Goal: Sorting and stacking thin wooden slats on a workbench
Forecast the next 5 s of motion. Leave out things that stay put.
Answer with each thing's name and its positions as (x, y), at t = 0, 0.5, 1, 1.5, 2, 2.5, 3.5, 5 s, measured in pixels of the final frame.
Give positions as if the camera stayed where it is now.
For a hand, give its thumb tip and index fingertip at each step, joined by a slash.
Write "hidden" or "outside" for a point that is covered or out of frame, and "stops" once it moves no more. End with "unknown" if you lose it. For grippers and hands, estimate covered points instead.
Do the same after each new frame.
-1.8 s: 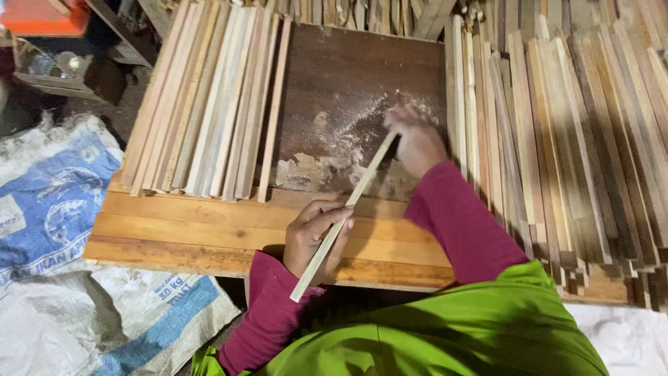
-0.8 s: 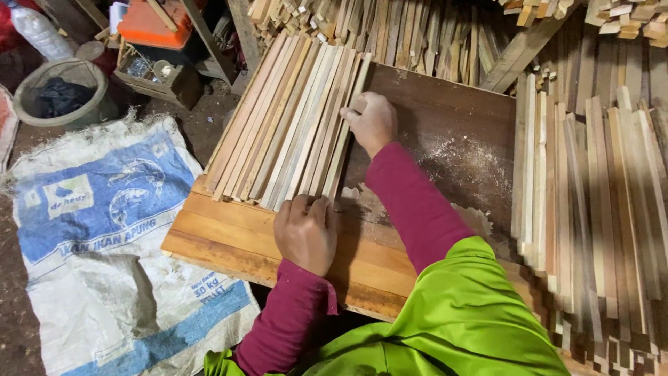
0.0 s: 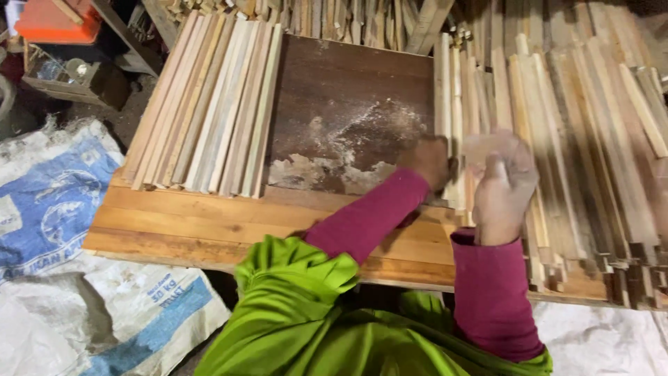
pale cream wooden slat: (440, 115) (399, 133) (327, 166) (320, 160) (314, 170) (322, 170) (313, 172) (319, 182)
left hand: (443, 175)/(438, 173) (362, 182)/(360, 182) (292, 187)/(295, 178) (283, 169)/(286, 169) (297, 173)/(297, 167) (305, 180)/(306, 173) (301, 179)/(306, 180) (318, 191)/(319, 189)
right hand: (485, 160)/(490, 130) (444, 157)/(435, 123) (382, 149)/(365, 127) (399, 132)/(392, 113) (365, 150)/(354, 135) (330, 187)/(310, 171) (365, 146)/(350, 122) (356, 162)/(352, 140)

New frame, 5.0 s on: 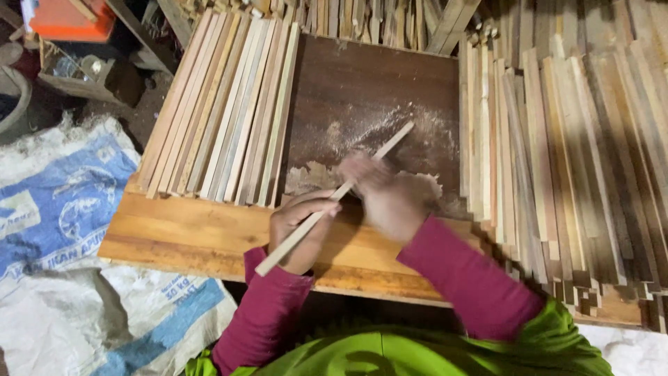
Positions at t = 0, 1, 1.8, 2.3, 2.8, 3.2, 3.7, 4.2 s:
pale cream wooden slat: (338, 194) (325, 204) (327, 208) (246, 179) (362, 206) (357, 179) (341, 184) (344, 183)
left hand: (340, 207)/(340, 205) (335, 201)/(331, 200) (343, 213)/(335, 205) (317, 185)/(316, 176) (364, 210)/(362, 236) (333, 219)/(339, 189) (311, 197)/(323, 201) (314, 198)/(320, 200)
right hand: (376, 171)/(373, 148) (375, 179)/(376, 149) (347, 199)/(327, 180) (386, 194)/(373, 184) (389, 172)/(365, 154) (390, 160)/(373, 139) (386, 160)/(375, 137) (409, 146)/(396, 129)

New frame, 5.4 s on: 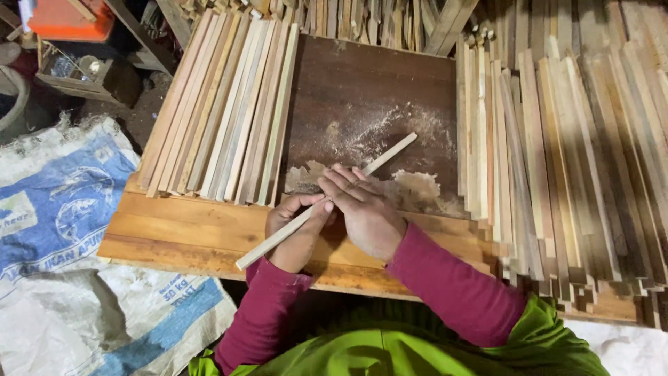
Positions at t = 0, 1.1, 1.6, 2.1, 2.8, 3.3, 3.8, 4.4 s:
pale cream wooden slat: (331, 198) (338, 194) (339, 188) (336, 184) (344, 198) (352, 204) (329, 187) (204, 99)
small piece of sandpaper: (367, 180) hidden hidden hidden hidden (384, 188) hidden hidden
left hand: (334, 204)/(328, 195) (345, 204)/(336, 196) (320, 214)/(324, 199) (313, 192)/(315, 194) (340, 212)/(340, 200) (345, 220)/(348, 212) (327, 208)/(328, 198) (176, 174)/(176, 173)
right hand: (333, 205)/(321, 182) (378, 162)/(370, 140) (399, 135)/(407, 140) (414, 141)/(399, 134) (363, 189)/(348, 167) (348, 206)/(335, 188) (391, 133)/(390, 132) (197, 82)/(216, 79)

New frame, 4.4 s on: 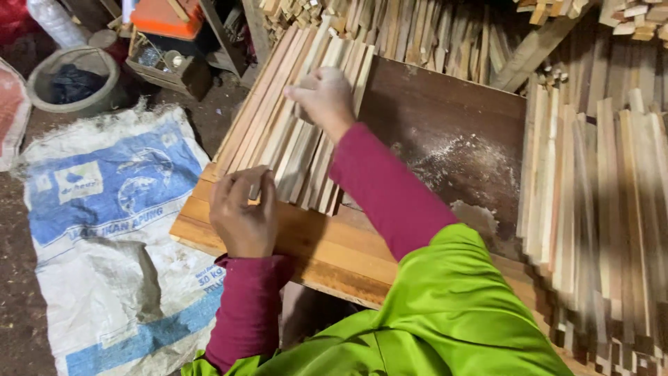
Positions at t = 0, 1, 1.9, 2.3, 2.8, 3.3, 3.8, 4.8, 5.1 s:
pale cream wooden slat: (292, 107) (271, 105) stops
light tan wooden slat: hidden hidden (533, 173) (436, 203) (395, 208) stops
small piece of sandpaper: hidden (524, 151) (617, 220) hidden hidden hidden hidden hidden hidden
left hand: (265, 172)/(266, 171) (488, 229)/(473, 236) (526, 210)/(520, 187) (396, 224)/(410, 212) (386, 212)/(395, 223) (389, 212)/(397, 216) (389, 213)/(393, 205) (391, 210)/(393, 212) (389, 215)/(385, 208)
right hand: (290, 90)/(309, 90) (536, 157)/(533, 136) (626, 229)/(634, 204) (483, 193)/(470, 168) (470, 186)/(450, 168) (466, 184)/(461, 159) (477, 176)/(468, 151) (450, 190)/(437, 170) (454, 187)/(438, 178)

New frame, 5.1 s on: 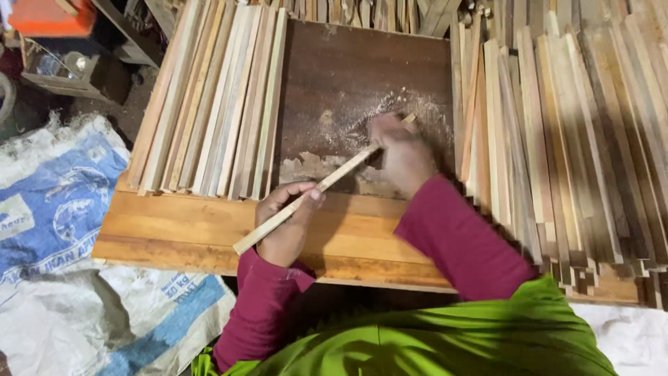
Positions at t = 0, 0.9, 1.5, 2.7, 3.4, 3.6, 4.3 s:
light tan wooden slat: (329, 182) (336, 185) (339, 177) (336, 192) (344, 185) (334, 190) (413, 80)
left hand: (318, 190)/(313, 183) (338, 203)/(329, 195) (323, 190)/(320, 194) (333, 208)/(330, 199) (332, 206)/(327, 199) (332, 206)/(327, 197) (347, 206)/(335, 173)
right hand: (387, 148)/(371, 141) (359, 171)/(376, 154) (417, 129)/(407, 124) (340, 198)/(331, 180) (420, 140)/(409, 123) (373, 173)/(358, 153) (397, 87)/(390, 78)

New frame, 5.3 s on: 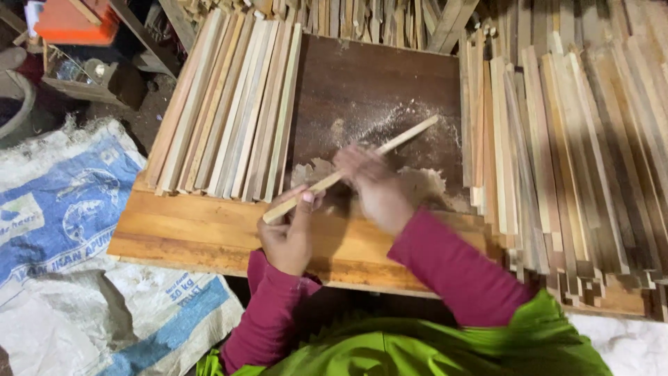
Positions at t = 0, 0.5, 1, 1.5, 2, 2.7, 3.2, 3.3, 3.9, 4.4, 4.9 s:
light tan wooden slat: (353, 167) (349, 169) (350, 169) (336, 183) (337, 194) (340, 196) (339, 189) (339, 188) (349, 186) (341, 178) (349, 196)
left hand: (308, 195)/(307, 186) (306, 196)/(306, 189) (308, 192)/(310, 187) (323, 193)/(324, 185) (318, 195)/(327, 194) (335, 202)/(338, 195) (337, 200)/(336, 187) (338, 201)/(336, 189) (342, 202)/(332, 190) (309, 186)/(317, 189) (342, 219)/(343, 206)
right hand: (346, 177)/(338, 163) (374, 160)/(366, 137) (387, 155)/(376, 134) (389, 160)/(383, 138) (410, 157)/(397, 143) (379, 172)/(359, 149) (416, 140)/(399, 128) (414, 142)/(397, 129) (424, 139)/(408, 124) (425, 147)/(411, 135) (423, 153)/(408, 141)

